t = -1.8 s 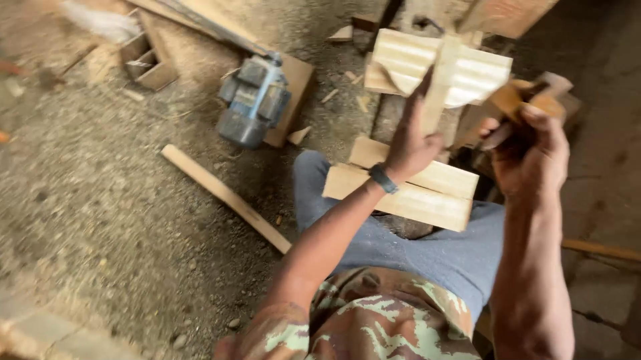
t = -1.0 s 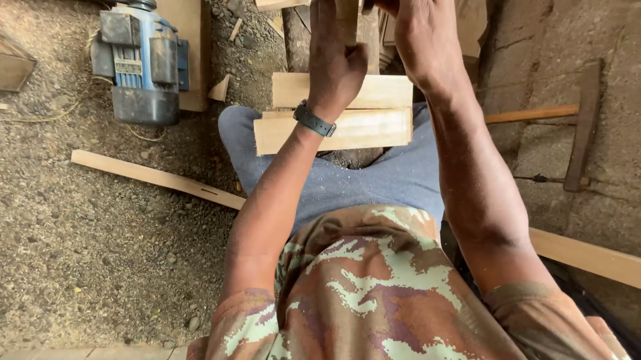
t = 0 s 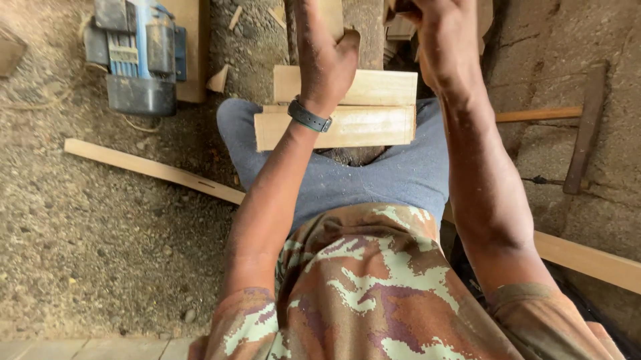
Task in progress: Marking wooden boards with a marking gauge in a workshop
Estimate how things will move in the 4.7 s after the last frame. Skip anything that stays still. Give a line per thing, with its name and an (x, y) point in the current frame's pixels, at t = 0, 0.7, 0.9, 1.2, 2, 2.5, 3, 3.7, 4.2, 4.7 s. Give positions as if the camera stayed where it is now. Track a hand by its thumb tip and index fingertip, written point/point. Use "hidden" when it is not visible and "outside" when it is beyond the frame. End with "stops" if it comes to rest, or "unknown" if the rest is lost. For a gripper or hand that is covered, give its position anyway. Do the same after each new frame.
wooden marking gauge: (401, 8) outside outside outside outside (475, 64) (492, 144) (501, 162) (511, 90) (440, 94)
pale board with curved edge: (332, 16) outside outside outside (351, 6) (305, 33) outside outside stops
rectangular board with mortised edge: (335, 129) (335, 129) (335, 129) (335, 129) (335, 129) (335, 129) (335, 129) (328, 135) (361, 135) (375, 163)
left hand: (345, 33)/outside (348, 55)/outside (347, 57)/outside (349, 60)/outside (349, 60)/outside (305, 67)/(289, 37) outside (394, 154)/(400, 115) (401, 69)/(406, 20) (372, 96)/(383, 56)
right hand: outside outside outside outside (396, 34)/outside (495, 93)/(498, 32) (464, 168)/(488, 134) (519, 204)/(502, 141) (514, 74)/(519, 49) (430, 133)/(419, 79)

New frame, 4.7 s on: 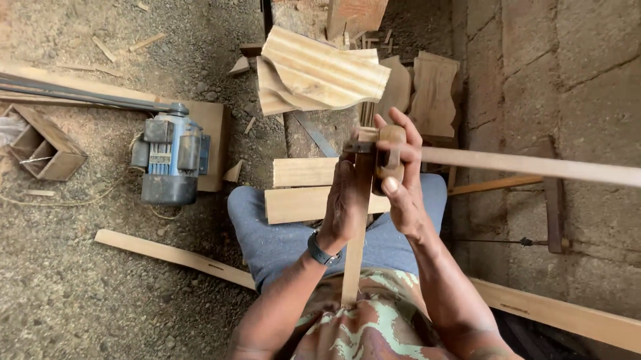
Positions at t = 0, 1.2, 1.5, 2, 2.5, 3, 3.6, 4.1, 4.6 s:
wooden marking gauge: (391, 155) (431, 132) (367, 135) (346, 124) (350, 127) (354, 117) (352, 223) (368, 194) (362, 190)
rectangular board with mortised edge: (360, 215) (344, 111) (314, 120) (325, 113) (328, 109) (335, 157) (323, 177) (336, 152) (330, 152)
left hand: (346, 159)/(354, 130) (351, 132)/(336, 90) (298, 145)/(307, 97) (272, 102)/(311, 88) (278, 98)/(312, 84) (295, 146)/(322, 134) (327, 204)/(313, 190) (324, 149)/(317, 125) (322, 152)/(309, 134)
right hand: (386, 183)/(375, 145) (453, 132)/(453, 94) (367, 130)/(358, 100) (343, 114)/(329, 101) (339, 134)/(334, 115) (346, 112)/(335, 103) (343, 229)/(343, 205) (369, 195)/(352, 175) (357, 195)/(350, 180)

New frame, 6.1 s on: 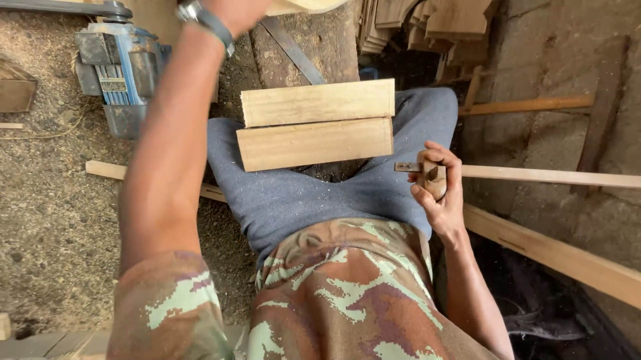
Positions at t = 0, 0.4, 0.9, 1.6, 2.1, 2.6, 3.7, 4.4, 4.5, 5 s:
wooden marking gauge: (433, 176) (453, 171) (411, 128) (376, 147) (382, 159) (444, 115) (310, 81) (327, 31) (327, 49) (333, 200)
rectangular board with mortised edge: (316, 144) (313, 135) (330, 208) (324, 212) (331, 208) (318, 143) (300, 52) (306, 82) (308, 116) (303, 148)
right hand: (411, 184)/(429, 155) (446, 182)/(463, 142) (405, 156)/(417, 80) (357, 191)/(360, 132) (356, 190)/(366, 140) (446, 115)/(465, 55) (309, 70)/(294, 3) outside/(314, 5) (329, 11)/outside (331, 218)/(315, 179)

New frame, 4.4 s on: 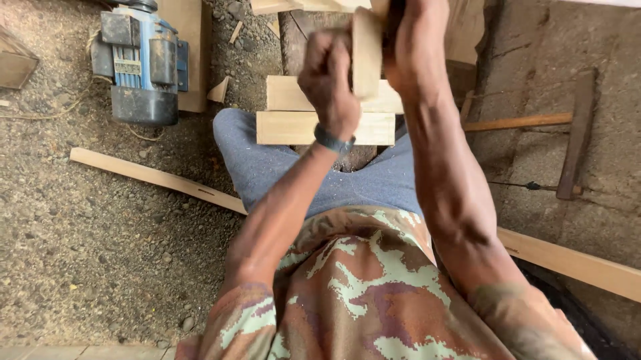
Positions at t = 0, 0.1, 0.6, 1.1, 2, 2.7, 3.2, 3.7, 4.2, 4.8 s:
wooden marking gauge: (393, 15) (395, 25) (379, 160) (398, 141) (399, 134) (462, 44) (455, 72) (443, 99) (500, 45) (396, 61)
rectangular board with mortised edge: (368, 55) (364, 85) (338, 129) (344, 69) (328, 63) (369, 142) (376, 158) (377, 161) (366, 105) (342, 55)
left hand: (334, 45)/(347, 48) (340, 61)/(352, 61) (339, 140)/(327, 126) (341, 76)/(347, 48) (333, 94)/(324, 43) (382, 135)/(370, 56) (393, 154)/(392, 67) (392, 152)/(395, 70) (399, 107)/(363, 23) (314, 61)/(336, 20)
right hand: outside outside (378, 173)/(361, 143) (407, 152)/(381, 115) (408, 155)/(391, 121) (450, 68)/(457, 21) (437, 96)/(443, 61) (414, 117)/(419, 91) (515, 56)/(538, 11) (402, 60)/(386, 28)

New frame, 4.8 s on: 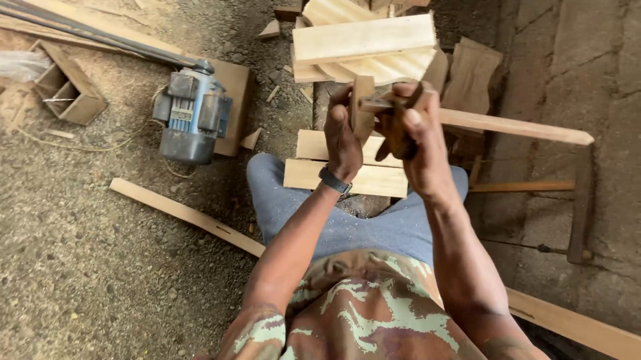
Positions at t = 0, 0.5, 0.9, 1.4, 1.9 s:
wooden marking gauge: (406, 116) (395, 110) (401, 99) (402, 148) (398, 199)
rectangular board with mortised edge: (362, 110) (369, 92) (372, 103) (362, 133) (361, 152)
left hand: (340, 114)/(358, 85) (348, 80)/(358, 75) (356, 92)/(362, 91) (353, 134)/(361, 126) (362, 170)/(364, 174)
right hand: (411, 115)/(398, 92) (393, 106)/(382, 84) (388, 109)/(388, 70) (400, 152)/(395, 128) (395, 197)/(387, 183)

